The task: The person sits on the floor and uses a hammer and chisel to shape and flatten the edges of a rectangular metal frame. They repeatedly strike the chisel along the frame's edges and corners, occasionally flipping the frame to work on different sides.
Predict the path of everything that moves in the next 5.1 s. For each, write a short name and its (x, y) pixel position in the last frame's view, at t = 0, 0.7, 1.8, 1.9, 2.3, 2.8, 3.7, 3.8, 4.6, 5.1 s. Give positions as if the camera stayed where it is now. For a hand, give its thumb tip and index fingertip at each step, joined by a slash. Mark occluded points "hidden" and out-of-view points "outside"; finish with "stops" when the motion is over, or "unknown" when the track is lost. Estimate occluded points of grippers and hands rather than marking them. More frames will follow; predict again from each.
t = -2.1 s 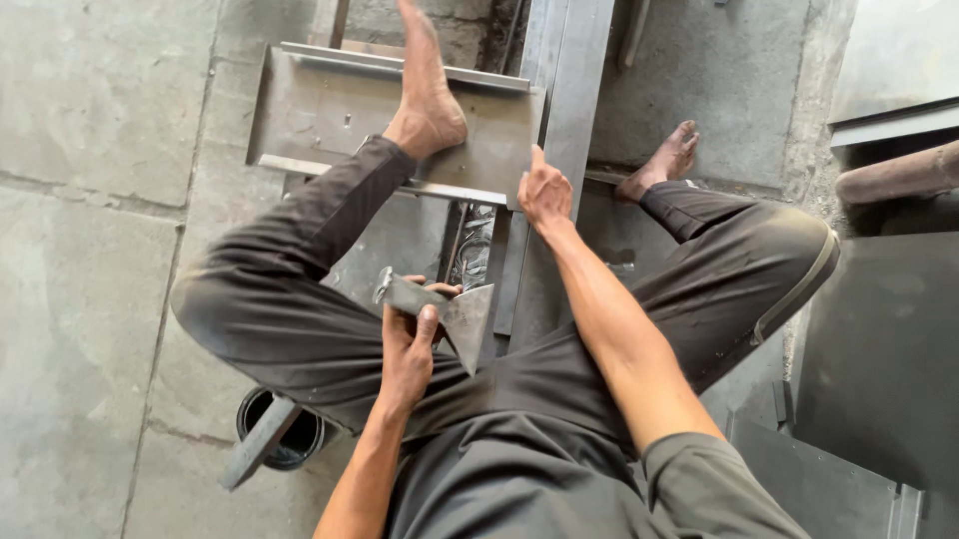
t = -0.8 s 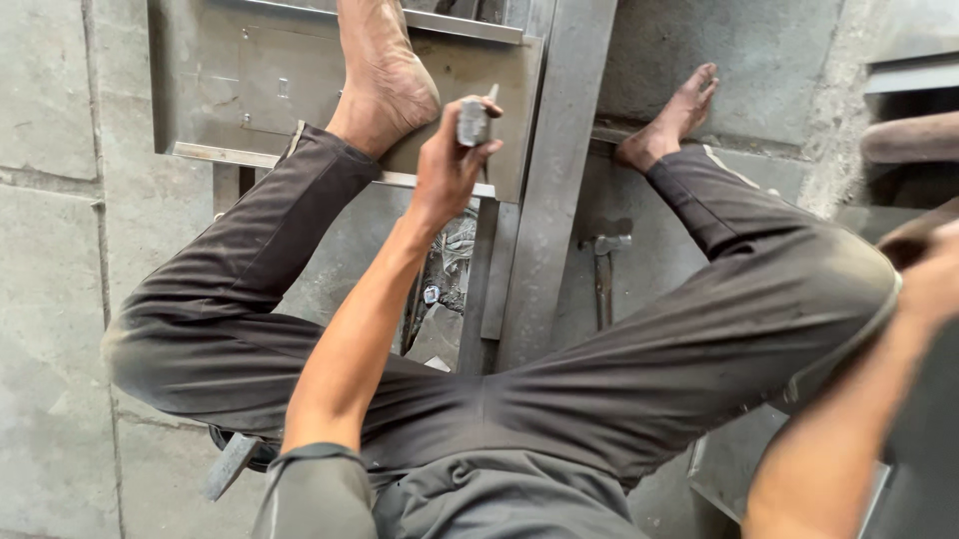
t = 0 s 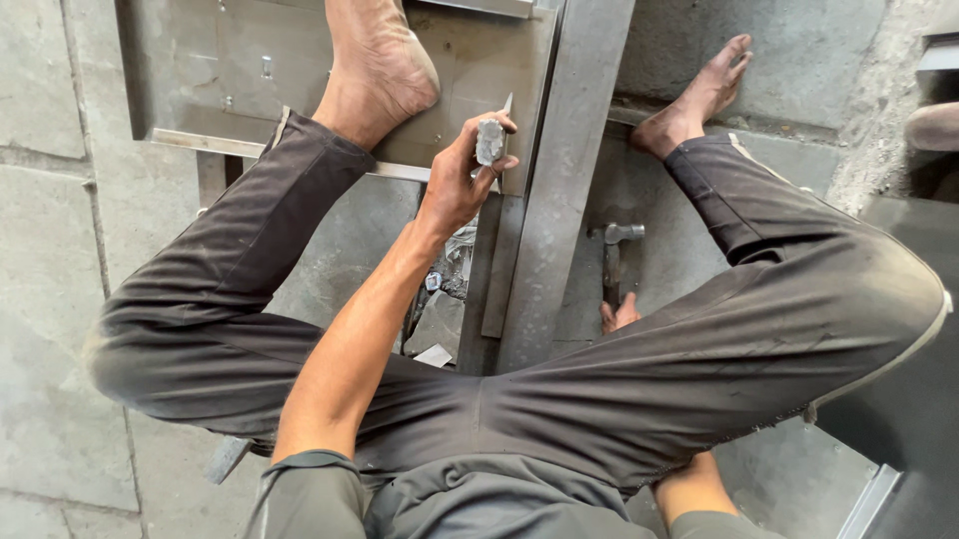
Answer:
wide-blade steel chisel: (491, 144) (490, 145) (511, 176) (508, 145) (474, 71) (485, 63) (480, 116) (482, 128) (499, 68) (495, 66)
ball-peen hammer: (613, 273) (798, 429) (572, 227) (592, 211) (715, 206) (717, 168) (584, 194) (533, 190) (626, 148) (534, 99)
left hand: (514, 160)/(505, 125) (507, 166)/(502, 130) (513, 163)/(516, 133) (513, 164)/(509, 129) (500, 88)/(485, 56) (511, 86)/(494, 47) (506, 141)/(491, 103) (506, 142)/(491, 99) (521, 99)/(504, 56) (520, 85)/(503, 35)
right hand: (602, 301)/(630, 289) (764, 419)/(783, 428) (632, 256)/(598, 172) (629, 254)/(620, 162) (689, 260)/(765, 162) (698, 250)/(783, 149) (593, 256)/(631, 153) (568, 235)/(573, 139) (627, 246)/(684, 130) (574, 175)/(587, 61)

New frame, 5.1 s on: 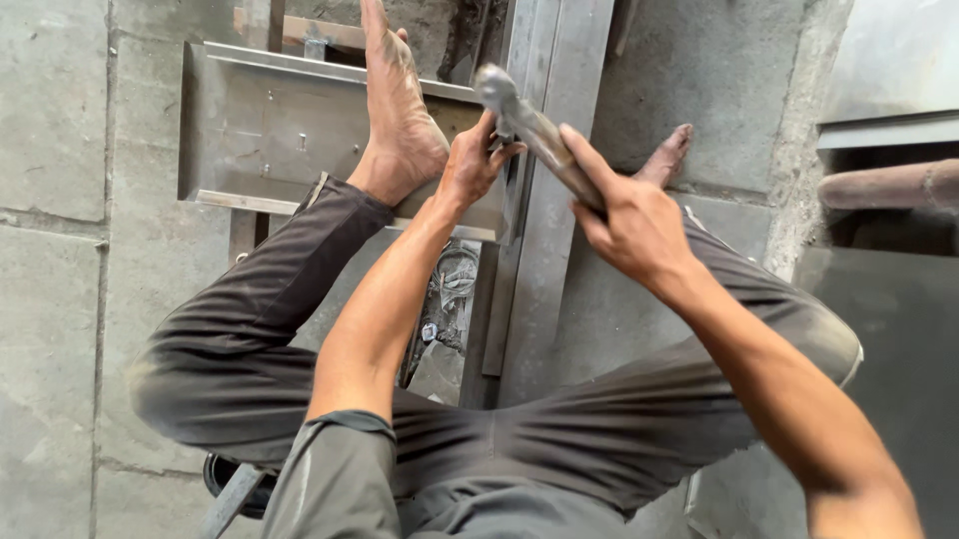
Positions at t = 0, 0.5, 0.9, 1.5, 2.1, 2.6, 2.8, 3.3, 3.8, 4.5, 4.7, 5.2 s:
rectangular sheet metal frame: (352, 141) (352, 141) (352, 141) (352, 141) (352, 141) (413, 195) (453, 217) (496, 187) stops
wide-blade steel chisel: (502, 135) (498, 183) (490, 184) (506, 145) (425, 285) (441, 326) (493, 256) (524, 225) (519, 222) (565, 222) (607, 208) (573, 199)
ball-peen hammer: (547, 147) (556, 206) (544, 204) (568, 158) (585, 232) stops
wooden mallet: (631, 26) (631, 26) (631, 26) (631, 26) (631, 26) (631, 26) (631, 26) (631, 26) (631, 26) (631, 26) outside (661, 102)
left hand: (522, 148)/(508, 113) (510, 196)/(500, 173) (505, 199)/(493, 167) (519, 162)/(506, 128) (444, 287)/(418, 266) (462, 328)/(437, 306) (507, 264)/(480, 241) (547, 224)/(528, 202) (541, 225)/(529, 201) (577, 221)/(546, 157) (590, 206)/(574, 83) (584, 190)/(556, 112)
right hand: (576, 202)/(582, 122) (577, 256)/(577, 188) (569, 259)/(570, 191) (586, 213)/(623, 156) (553, 184)/(571, 163) (540, 208)/(557, 173) (549, 219)/(566, 184) (619, 193)/(617, 186) (625, 203)/(624, 194) (547, 129)/(547, 95) (527, 121)/(533, 86) (558, 200)/(561, 198)

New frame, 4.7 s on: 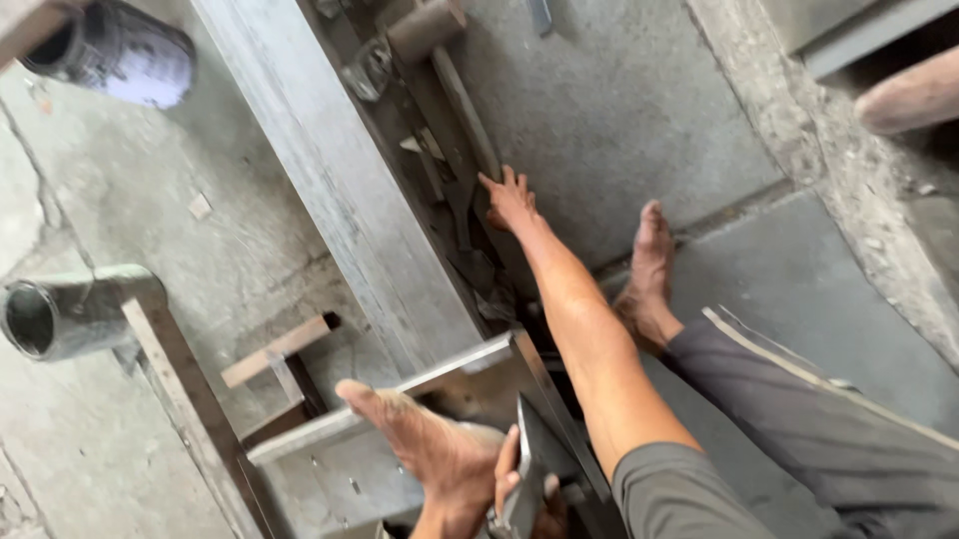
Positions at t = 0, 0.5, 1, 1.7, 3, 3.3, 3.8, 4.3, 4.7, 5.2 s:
wide-blade steel chisel: (527, 479) (501, 446) (509, 340) (565, 420) (518, 341) (520, 334) (556, 374) (566, 393) (540, 355) (519, 342)
wooden mallet: (454, 87) (540, 255) hidden outside outside outside outside outside outside outside
left hand: (533, 431)/(383, 392) (519, 405)/(416, 377) (525, 356)/(526, 342) (561, 422)/(550, 397) (522, 328)/(506, 330) (523, 331)/(505, 331) (553, 371)/(524, 364) (558, 388)/(538, 381) (534, 348)/(517, 348) (524, 344)/(506, 345)
right hand: (495, 209)/(478, 173) (569, 282)/(571, 275) (671, 434)/(670, 353) (777, 500)/(781, 428) (718, 389)/(740, 316) (672, 394)/(686, 331) (920, 442)/outside (799, 477)/(833, 429) (757, 451)/(831, 394) (658, 397)/(694, 319)

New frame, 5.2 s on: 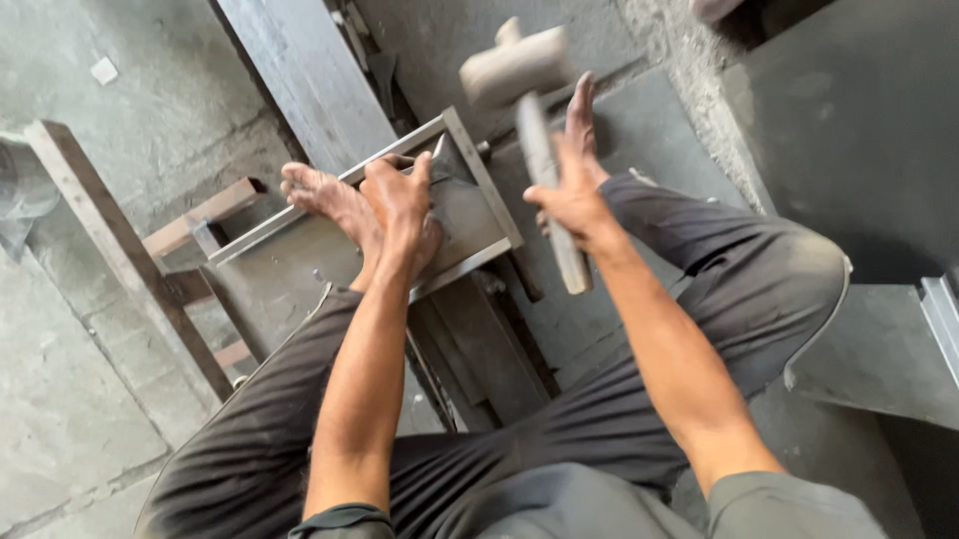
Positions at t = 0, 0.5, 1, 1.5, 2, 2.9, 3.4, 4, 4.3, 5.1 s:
wide-blade steel chisel: (429, 162) (459, 182) (449, 173) (456, 178) (462, 170) (447, 158) (436, 145) (469, 154) (472, 162) (436, 152)
wooden mallet: (539, 147) (593, 181) (553, 153) (620, 206) (585, 235) (558, 196) (540, 132) (594, 219) (604, 232) (599, 140)
left hand: (431, 160)/(418, 169) (454, 173)/(436, 178) (440, 160)/(423, 167) (451, 180)/(447, 192) (461, 164)/(445, 147) (447, 152)/(422, 134) (436, 139)/(416, 119) (466, 163)/(449, 139) (471, 171)/(454, 147) (429, 152)/(410, 132)
right hand: (540, 192)/(564, 128) (576, 255)/(616, 197) (553, 219)/(573, 162) (604, 248)/(611, 197) (593, 270)/(590, 222) (564, 181)/(582, 121) (538, 176)/(534, 111) (595, 253)/(587, 197) (595, 271)/(595, 214) (577, 186)/(625, 106)

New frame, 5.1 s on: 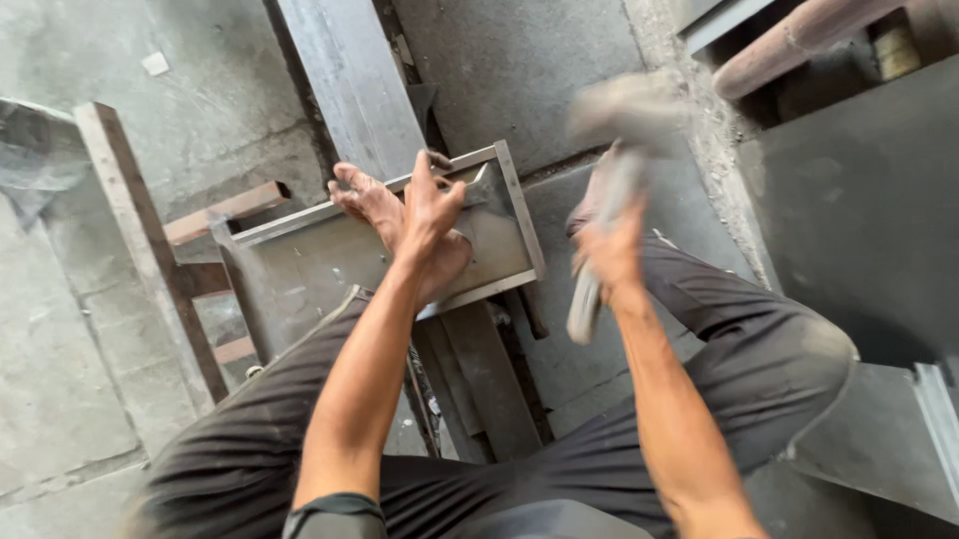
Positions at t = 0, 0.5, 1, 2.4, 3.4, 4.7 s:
rectangular sheet metal frame: (378, 252) (378, 252) (395, 236) (299, 285) (236, 300) (232, 289)
wide-blade steel chisel: (462, 183) (486, 223) (373, 296) (373, 379) (419, 352) (420, 351)
wooden mallet: (614, 195) (589, 238) (567, 81) stops
left hand: (455, 182)/(440, 160) (479, 223)/(464, 199) (378, 307)/(334, 298) (350, 330)/(368, 331) (391, 304)/(399, 313) (403, 299)/(409, 311)
right hand: (591, 233)/(644, 168) (578, 272)/(600, 216) (471, 256)/(471, 235) (439, 189)/(429, 136) (437, 207)/(433, 180) (436, 212)/(431, 187)

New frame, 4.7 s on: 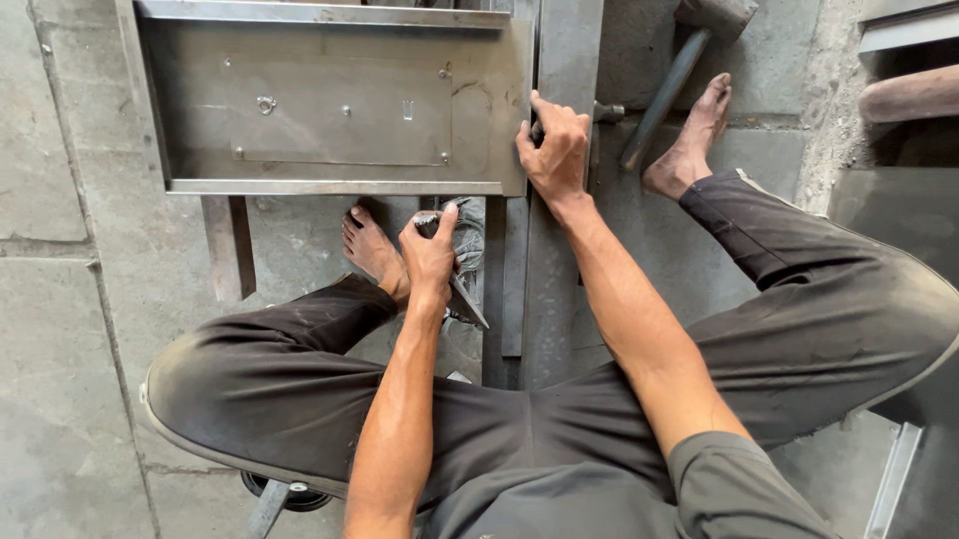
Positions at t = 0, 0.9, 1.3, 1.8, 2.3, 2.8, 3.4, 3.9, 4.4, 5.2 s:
rectangular sheet metal frame: (333, 97) (366, 66) stops
wide-blade steel chisel: (450, 269) (447, 289) (466, 303) (527, 322) (766, 251) (495, 92) (491, 59) (497, 94) (503, 102) (500, 107)
ball-peen hammer: (595, 157) (633, 156) outside (797, 286) (765, 318) (734, 346) (629, 268) (622, 265) stops
left hand: (453, 207)/(451, 223) (478, 283)/(446, 271) (482, 288)/(461, 280) (567, 331)/(526, 304) (826, 281)/(770, 244) (549, 89)/(511, 74) (511, 79)/(503, 38) (520, 110)/(507, 55) (517, 119)/(515, 67) (515, 121)/(515, 77)
right hand: (526, 124)/(534, 93) (611, 175)/(643, 151) outside (787, 293)/(800, 285) (731, 381)/(744, 354) (703, 386)/(712, 361) (608, 283)/(608, 250) (604, 277)/(601, 252) stops

